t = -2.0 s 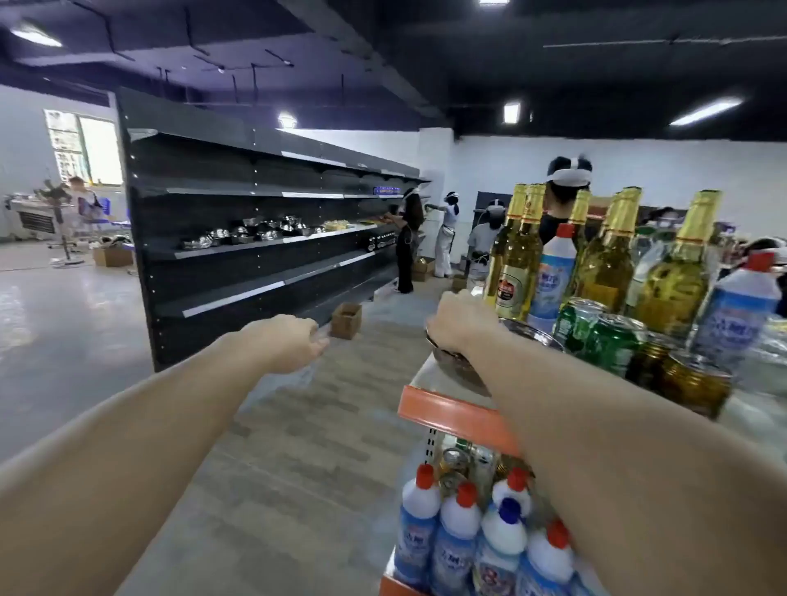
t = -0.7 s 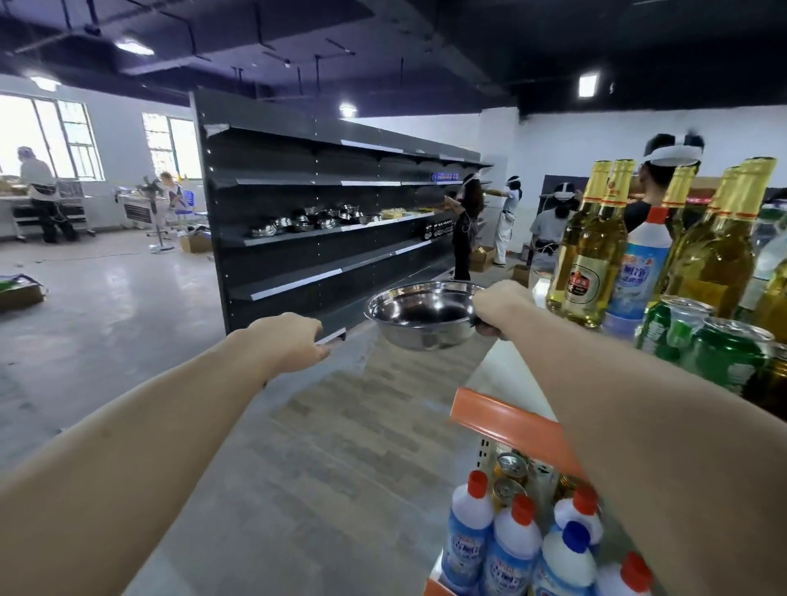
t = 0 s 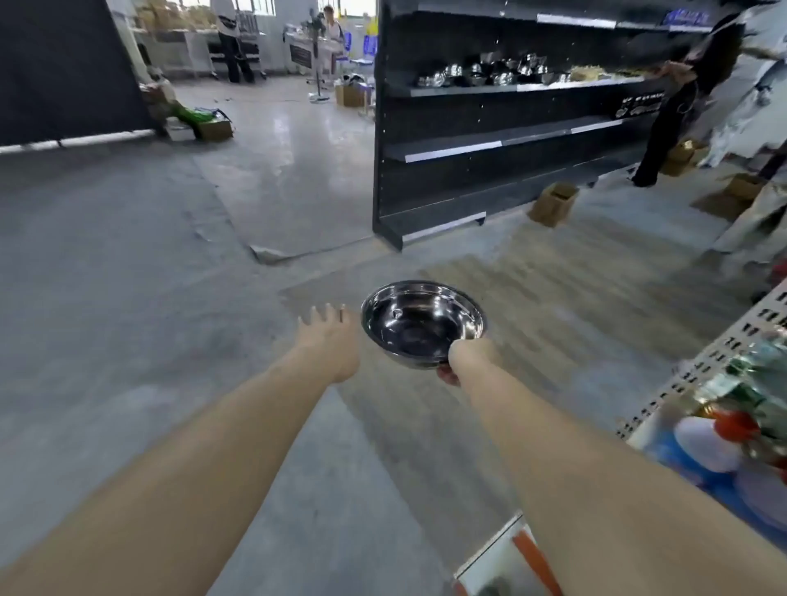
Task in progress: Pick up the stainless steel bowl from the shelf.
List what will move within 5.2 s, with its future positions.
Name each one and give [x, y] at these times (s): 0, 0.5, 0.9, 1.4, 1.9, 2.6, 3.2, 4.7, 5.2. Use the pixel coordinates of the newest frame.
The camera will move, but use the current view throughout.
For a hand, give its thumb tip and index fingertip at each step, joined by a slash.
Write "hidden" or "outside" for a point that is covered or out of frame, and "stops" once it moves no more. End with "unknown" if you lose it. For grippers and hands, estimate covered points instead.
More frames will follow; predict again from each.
stainless steel bowl: [422, 323] [397, 309] [422, 246] [432, 196] [440, 152] [490, 118] [492, 91] [416, 63] [415, 70]
left hand: [348, 349]/[337, 303] [338, 341]/[333, 316] [373, 264]/[366, 252] [388, 207]/[383, 201] [409, 163]/[403, 161] [462, 127]/[455, 127] [466, 104]/[461, 104] [408, 79]/[399, 79] [406, 82]/[397, 82]
right hand: [456, 361]/[455, 347] [428, 347]/[429, 333] [446, 277]/[445, 275] [452, 223]/[454, 225] [457, 177]/[459, 180] [503, 138]/[503, 143] [505, 109]/[505, 111] [424, 75]/[424, 75] [423, 72]/[425, 77]

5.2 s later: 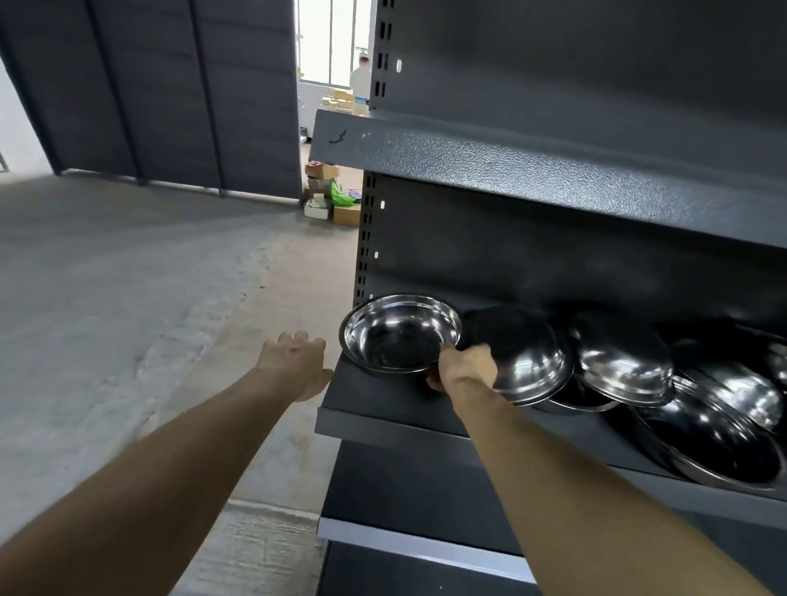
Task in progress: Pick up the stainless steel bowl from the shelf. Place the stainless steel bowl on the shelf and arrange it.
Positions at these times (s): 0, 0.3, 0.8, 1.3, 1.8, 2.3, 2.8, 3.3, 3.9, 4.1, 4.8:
stainless steel bowl: [400, 334] [401, 342] [391, 359] stops
stainless steel bowl: [519, 355] [519, 355] [519, 355] [519, 355] [519, 355] [500, 360] [521, 340] [543, 299] [560, 327] [568, 344] [452, 324]
left hand: [332, 366]/[318, 347] [337, 366]/[322, 351] [323, 365]/[315, 347] [326, 349]/[328, 332] [468, 330]/[454, 316] [502, 319]/[474, 323] [510, 300]/[482, 288] [480, 235]/[494, 268] [520, 330]/[512, 308] [515, 315]/[484, 289] [385, 290]/[370, 264]
right hand: [444, 345]/[458, 354] [443, 353]/[449, 368] [433, 375]/[428, 402] [465, 366]/[468, 401] [549, 375]/[597, 370] [515, 387]/[573, 341] [540, 380]/[590, 321] [605, 364]/[611, 312] [638, 358]/[634, 354] [649, 370]/[635, 371] [514, 340]/[509, 341]

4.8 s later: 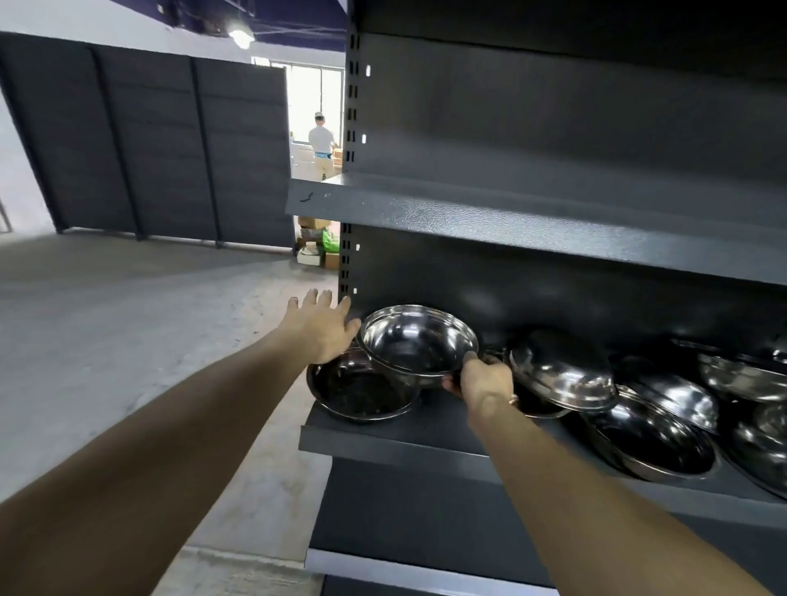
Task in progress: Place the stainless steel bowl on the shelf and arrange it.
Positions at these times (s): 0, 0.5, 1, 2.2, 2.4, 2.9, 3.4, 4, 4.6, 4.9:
stainless steel bowl: [418, 345] [371, 375] [367, 381] stops
stainless steel bowl: [562, 369] [562, 369] [562, 369] [586, 367] [586, 367] [577, 355] [588, 357] [610, 376] [542, 368] [525, 377]
left hand: [355, 316]/[344, 296] [312, 327]/[300, 312] [353, 336]/[343, 325] [548, 353]/[519, 355] [556, 348]/[523, 351] [537, 325]/[511, 334] [520, 309]/[529, 325] [544, 346]/[523, 337] [462, 360]/[446, 349] [461, 364]/[450, 354]
right hand: [469, 355]/[465, 357] [418, 375]/[423, 376] [452, 379]/[459, 376] [603, 361]/[614, 379] [596, 363]/[606, 376] [586, 364]/[597, 361] [684, 369]/[648, 380] [666, 395]/[653, 396] [582, 376]/[586, 375] [556, 384]/[557, 383]

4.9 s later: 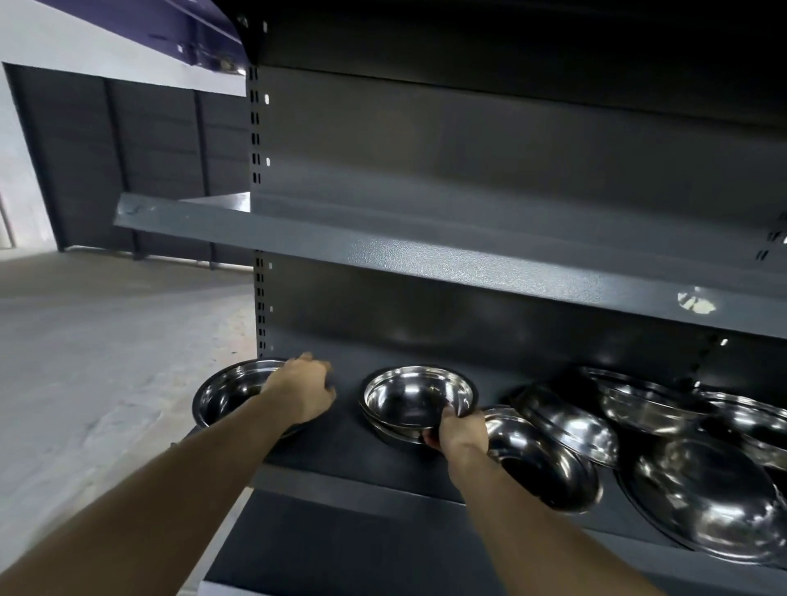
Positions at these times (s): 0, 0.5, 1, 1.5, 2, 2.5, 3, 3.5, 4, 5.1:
stainless steel bowl with green sticker: [642, 402] [642, 402] [642, 402] [645, 402] [645, 401] [575, 373] [463, 365] [419, 382] [417, 392] [413, 401]
left hand: [332, 383]/[330, 374] [401, 391]/[400, 377] [547, 419]/[538, 396] [603, 428]/[582, 398] [573, 417]/[553, 397] [496, 396]/[480, 356] [384, 390]/[365, 357] [348, 395]/[333, 366] [343, 394]/[331, 368] [470, 397]/[458, 374]
right hand: [444, 409]/[451, 408] [497, 428]/[498, 420] [676, 460]/[686, 466] [717, 416]/[694, 444] [694, 415]/[676, 430] [624, 396]/[598, 406] [501, 385]/[485, 397] [450, 400]/[437, 414] [448, 406]/[432, 424] [581, 409]/[593, 427]

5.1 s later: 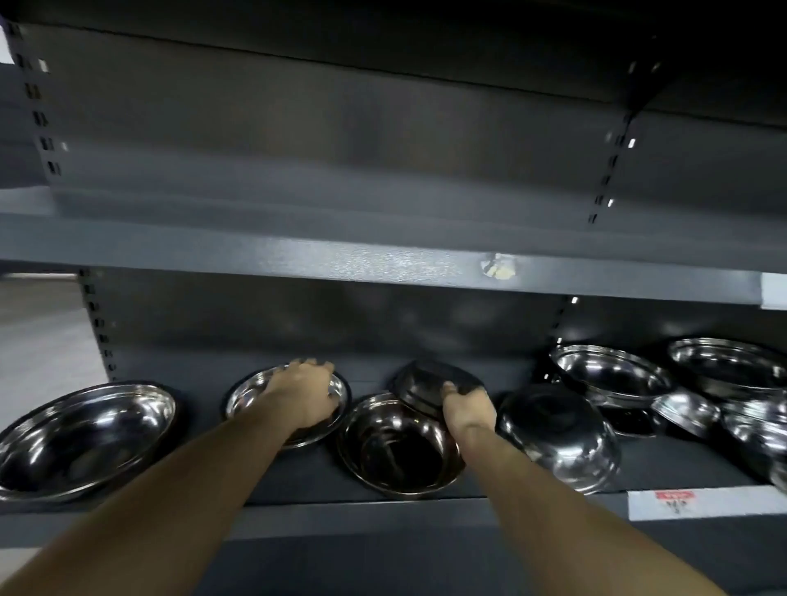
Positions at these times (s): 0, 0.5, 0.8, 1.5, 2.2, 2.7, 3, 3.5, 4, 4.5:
stainless steel bowl with green sticker: [434, 388] [445, 393] [444, 394] [433, 390] [420, 344] [416, 385] [420, 383] [418, 392] [409, 435] [403, 435]
left hand: [335, 390]/[328, 368] [423, 374]/[401, 373] [433, 369]/[410, 369] [421, 366]/[404, 369] [379, 329]/[362, 333] [365, 368]/[349, 347] [368, 371]/[348, 347] [307, 386]/[294, 368] [312, 408]/[302, 390] [326, 418]/[322, 403]
right hand: [448, 383]/[464, 398] [485, 385]/[482, 410] [473, 386]/[472, 420] [463, 381]/[465, 418] [448, 399]/[476, 353] [479, 379]/[465, 408] [473, 396]/[472, 407] [472, 411]/[481, 402] [468, 435]/[480, 426] [489, 456]/[501, 459]

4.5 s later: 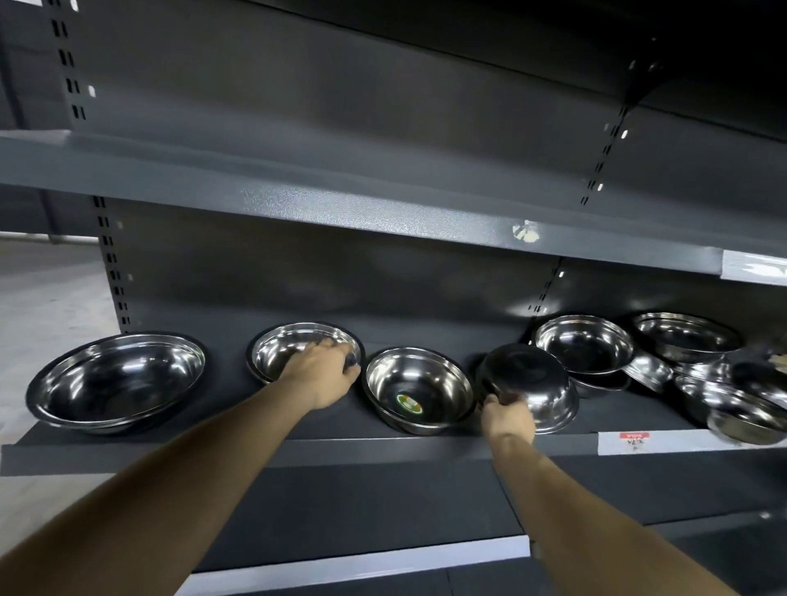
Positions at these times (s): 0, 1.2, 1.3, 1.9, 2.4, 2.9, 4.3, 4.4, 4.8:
stainless steel bowl: [528, 387] [519, 389] [513, 389] [507, 389] [509, 385] [516, 365] [503, 359] [493, 355] [425, 363]
left hand: [357, 363]/[348, 352] [524, 377]/[501, 363] [518, 369]/[493, 365] [516, 355]/[488, 359] [515, 342]/[495, 354] [527, 317]/[504, 314] [489, 342]/[464, 317] [463, 350]/[448, 323] [371, 377]/[354, 354]
right hand: [493, 400]/[500, 403] [567, 391]/[568, 390] [564, 385]/[566, 386] [550, 374]/[559, 375] [559, 368]/[559, 377] [582, 351]/[573, 382] [581, 365]/[578, 354] [568, 364]/[565, 356] [498, 367]/[491, 366]

